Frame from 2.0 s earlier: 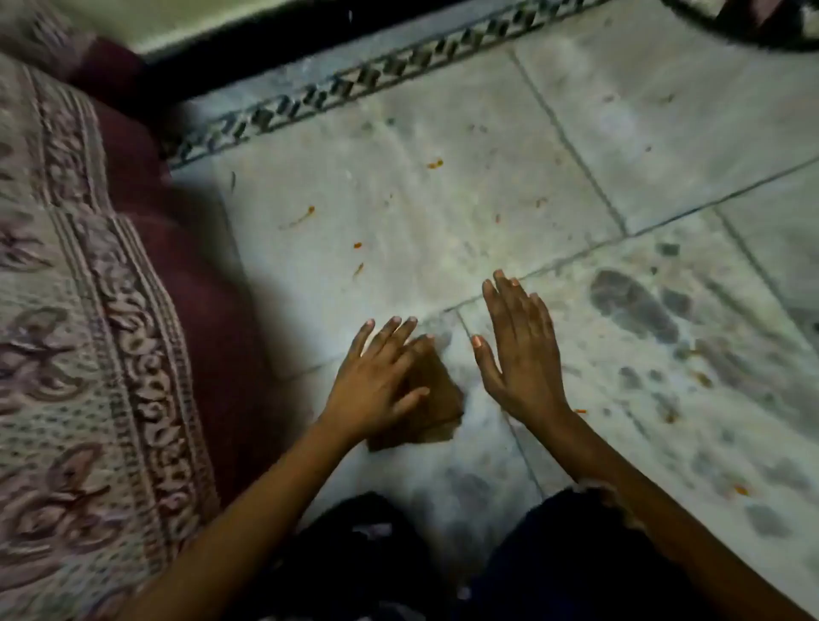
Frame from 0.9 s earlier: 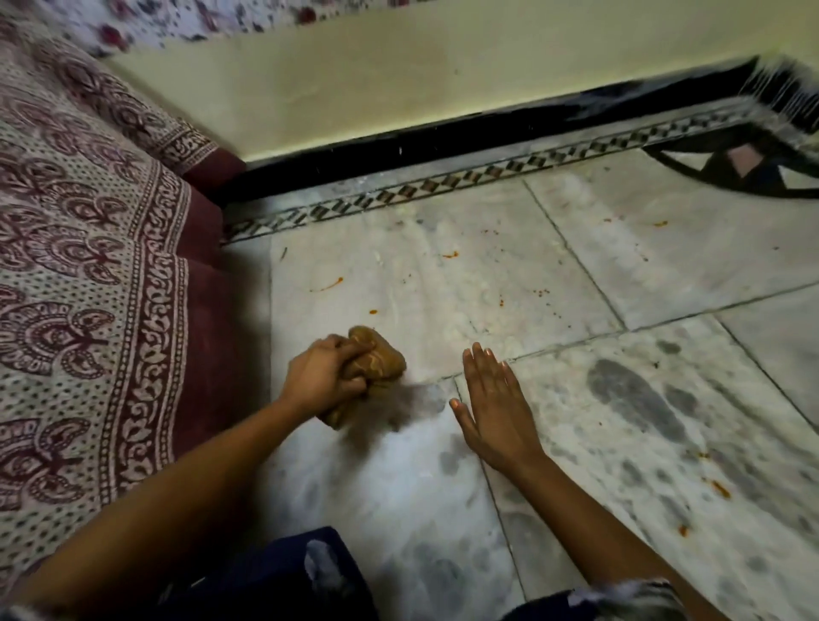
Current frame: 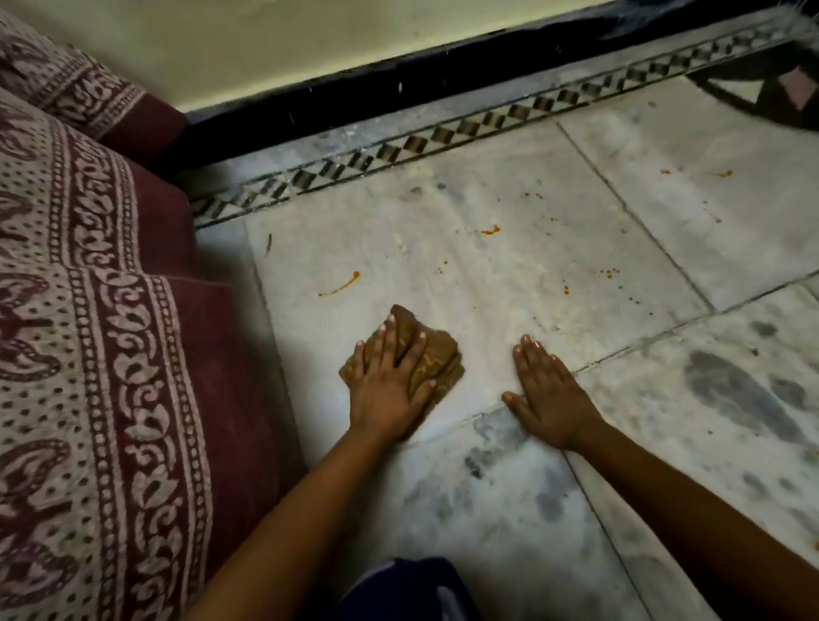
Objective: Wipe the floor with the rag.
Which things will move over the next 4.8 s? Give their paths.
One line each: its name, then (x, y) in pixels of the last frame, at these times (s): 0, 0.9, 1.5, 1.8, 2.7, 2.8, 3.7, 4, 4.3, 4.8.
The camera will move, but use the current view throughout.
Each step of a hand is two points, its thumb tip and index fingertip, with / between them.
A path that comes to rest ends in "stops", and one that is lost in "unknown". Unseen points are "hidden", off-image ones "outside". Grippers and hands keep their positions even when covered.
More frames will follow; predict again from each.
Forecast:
brown folded rag: (403, 368) (388, 335) (411, 326) (394, 358) (389, 359) (358, 361) (352, 267) (346, 312) (376, 277) (387, 270)
left hand: (432, 375)/(422, 330) (421, 333)/(408, 295) (444, 331)/(442, 291) (423, 366)/(424, 324) (421, 375)/(421, 332) (390, 368)/(384, 326) (389, 263)/(365, 234) (374, 322)/(360, 290) (417, 290)/(400, 254) (421, 280)/(409, 248)
right hand: (502, 388)/(517, 339) (490, 359)/(500, 319) (488, 359)/(499, 320) (489, 359)/(500, 321) (477, 330)/(489, 290) (474, 321)/(488, 282) stops

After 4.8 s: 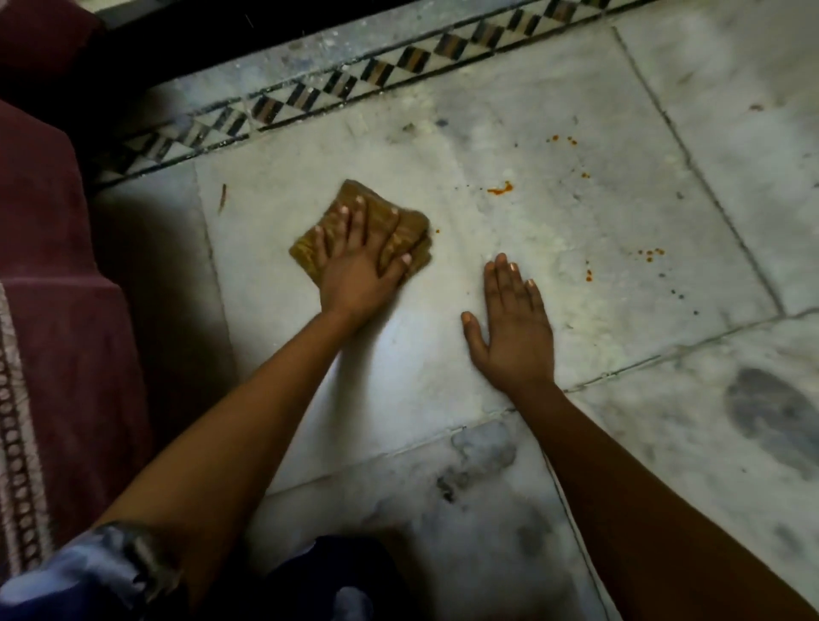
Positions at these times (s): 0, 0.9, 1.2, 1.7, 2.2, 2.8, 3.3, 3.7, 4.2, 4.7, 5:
brown folded rag: (360, 241) (383, 238) (437, 292) (462, 296) (426, 253) (462, 199) (501, 186) (456, 169) (439, 178) (446, 184) (466, 246)
left hand: (403, 254)/(390, 211) (421, 251)/(412, 211) (465, 327)/(472, 278) (486, 336)/(500, 289) (465, 277)/(464, 234) (500, 224)/(493, 184) (535, 215)/(537, 173) (492, 188)/(484, 150) (479, 196)/(469, 157) (483, 207)/(475, 166) (482, 288)/(496, 243)
right hand: (468, 312)/(493, 262) (569, 328)/(612, 287) (570, 327)/(612, 286) (569, 328)/(611, 285) (569, 330)/(612, 287) (573, 319)/(614, 281) stops

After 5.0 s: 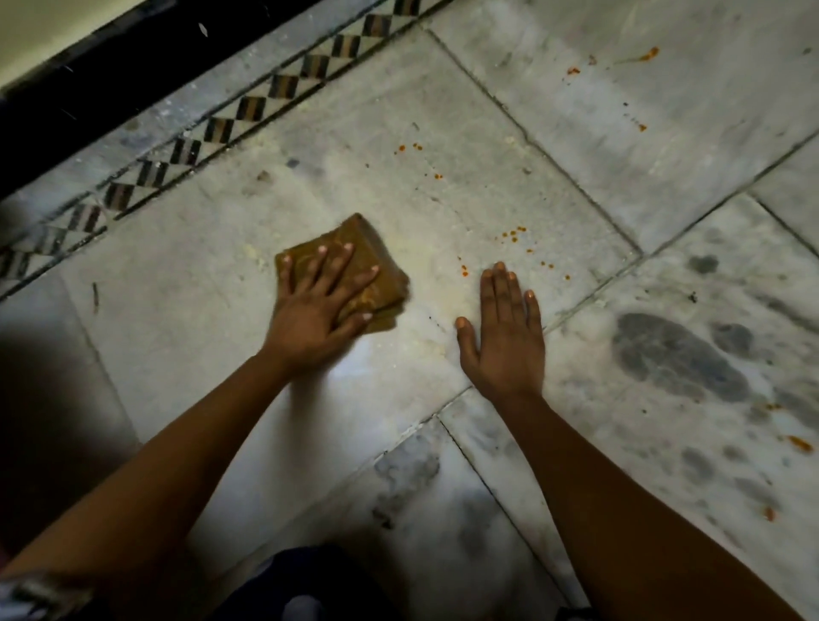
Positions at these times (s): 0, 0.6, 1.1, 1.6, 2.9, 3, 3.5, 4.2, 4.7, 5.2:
brown folded rag: (342, 277) (334, 252) (352, 213) (405, 177) (339, 177) (362, 160) (361, 163) (409, 220) (403, 236) (408, 212)
left hand: (369, 312)/(372, 264) (365, 277)/(360, 237) (382, 238)/(377, 198) (432, 204)/(431, 167) (371, 186)/(353, 148) (400, 163)/(379, 130) (394, 171)/(378, 134) (457, 234)/(445, 184) (452, 238)/(432, 192) (451, 218)/(438, 172)
right hand: (464, 317)/(491, 269) (531, 272)/(564, 227) (526, 269)/(561, 229) (526, 268)/(562, 232) (528, 269)/(562, 233) (526, 269)/(561, 232) (527, 271)/(560, 233) (527, 295)/(578, 247) (524, 295)/(577, 251) (540, 288)/(596, 241)

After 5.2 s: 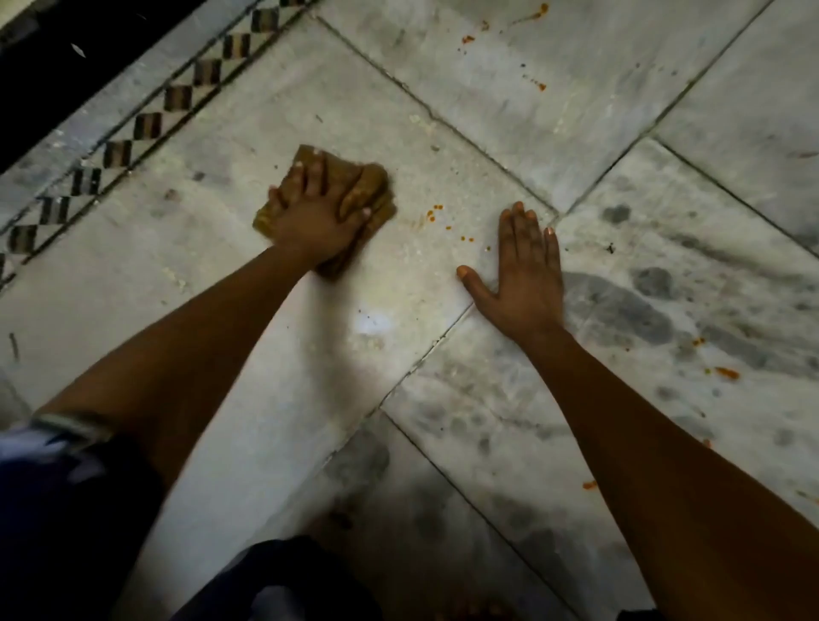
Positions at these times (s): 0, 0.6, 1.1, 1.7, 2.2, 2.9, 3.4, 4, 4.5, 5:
brown folded rag: (325, 209) (399, 195) (388, 204) (412, 195) (349, 206) (341, 254) (280, 210) (249, 271) (295, 318) (447, 109)
left hand: (368, 209)/(349, 164) (446, 199)/(430, 152) (428, 218)/(424, 172) (454, 204)/(437, 158) (391, 206)/(370, 167) (385, 266)/(371, 221) (315, 206)/(294, 170) (292, 261)/(259, 225) (310, 294)/(306, 261) (434, 18)/(440, 27)
right hand: (463, 265)/(511, 209) (467, 266)/(517, 205) (477, 260)/(518, 206) (480, 260)/(517, 207) (472, 264)/(515, 207) (460, 265)/(495, 208) (442, 271)/(475, 217) (441, 274)/(475, 219) (459, 289)/(481, 232) (626, 212)/(682, 116)

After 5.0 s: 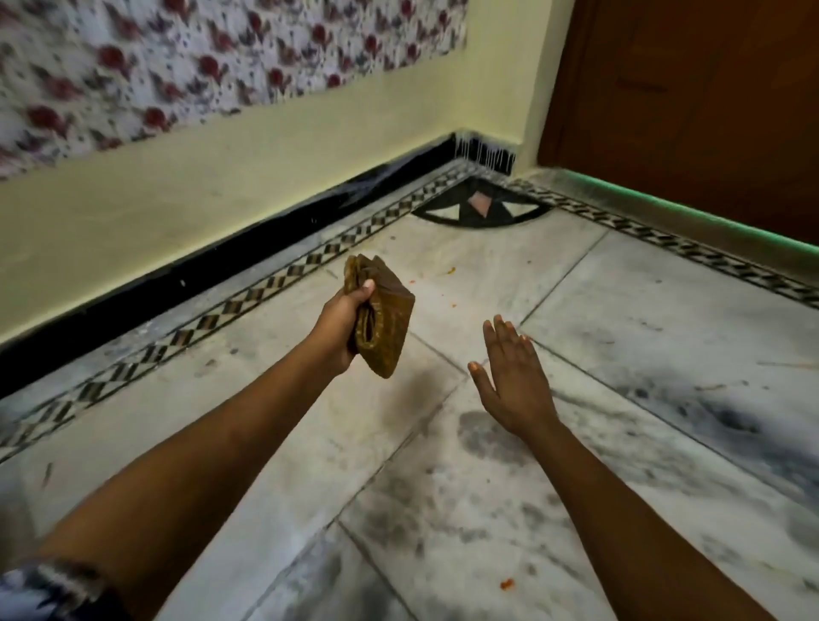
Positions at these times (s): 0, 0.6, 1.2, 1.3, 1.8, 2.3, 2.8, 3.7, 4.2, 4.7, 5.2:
brown folded rag: (380, 314) (359, 278) (382, 277) (381, 278) (381, 281) (382, 281) (374, 283) (440, 280) (437, 279) (446, 275) (444, 282)
left hand: (372, 284)/(378, 284) (365, 252)/(359, 250) (387, 259)/(388, 252) (388, 260)/(386, 252) (410, 285)/(402, 267) (398, 297)/(396, 272) (391, 295)/(390, 272) (459, 293)/(465, 274) (457, 291)/(462, 273) (466, 289)/(468, 271) (464, 301)/(464, 276)
right hand: (473, 360)/(488, 318) (481, 332)/(500, 297) (466, 327)/(486, 299) (465, 327)/(487, 303) (457, 326)/(478, 309) (458, 327)/(480, 311) (457, 325)/(481, 310) (460, 327)/(480, 307) (510, 327)/(542, 314) stops

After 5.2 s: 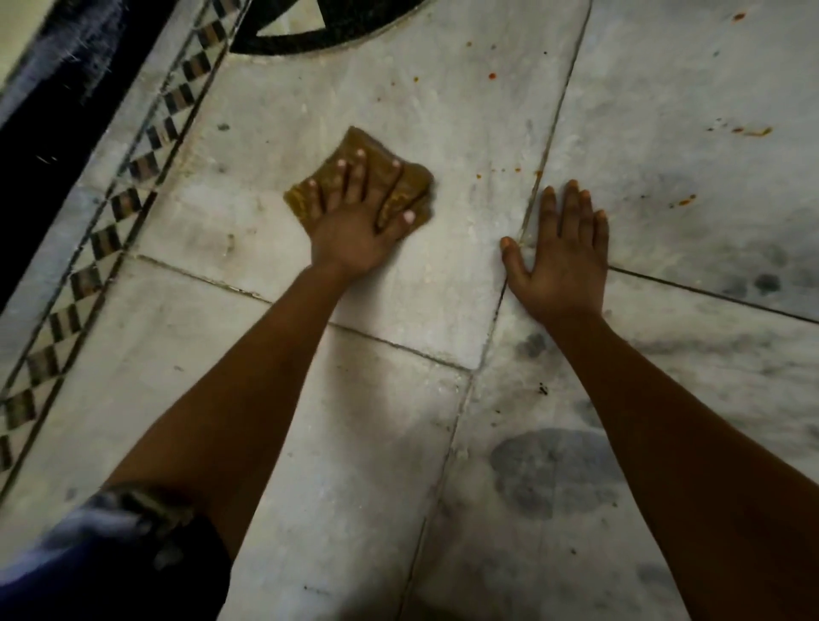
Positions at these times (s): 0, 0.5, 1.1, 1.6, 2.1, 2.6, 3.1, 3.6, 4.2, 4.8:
brown folded rag: (360, 192) (338, 209) (420, 152) (511, 137) (490, 155) (383, 146) (385, 107) (426, 97) (473, 90) (456, 102)
left hand: (410, 215)/(390, 163) (387, 222)/(369, 176) (464, 162)/(447, 124) (545, 172)/(555, 126) (516, 189)/(535, 148) (413, 171)/(409, 126) (421, 125)/(409, 83) (453, 115)/(448, 78) (502, 121)/(506, 71) (480, 134)/(489, 93)
right hand: (508, 239)/(554, 187) (509, 235)/(556, 187) (510, 236)/(565, 186) (509, 235)/(566, 189) (518, 232)/(568, 186) (516, 164)/(566, 116) stops

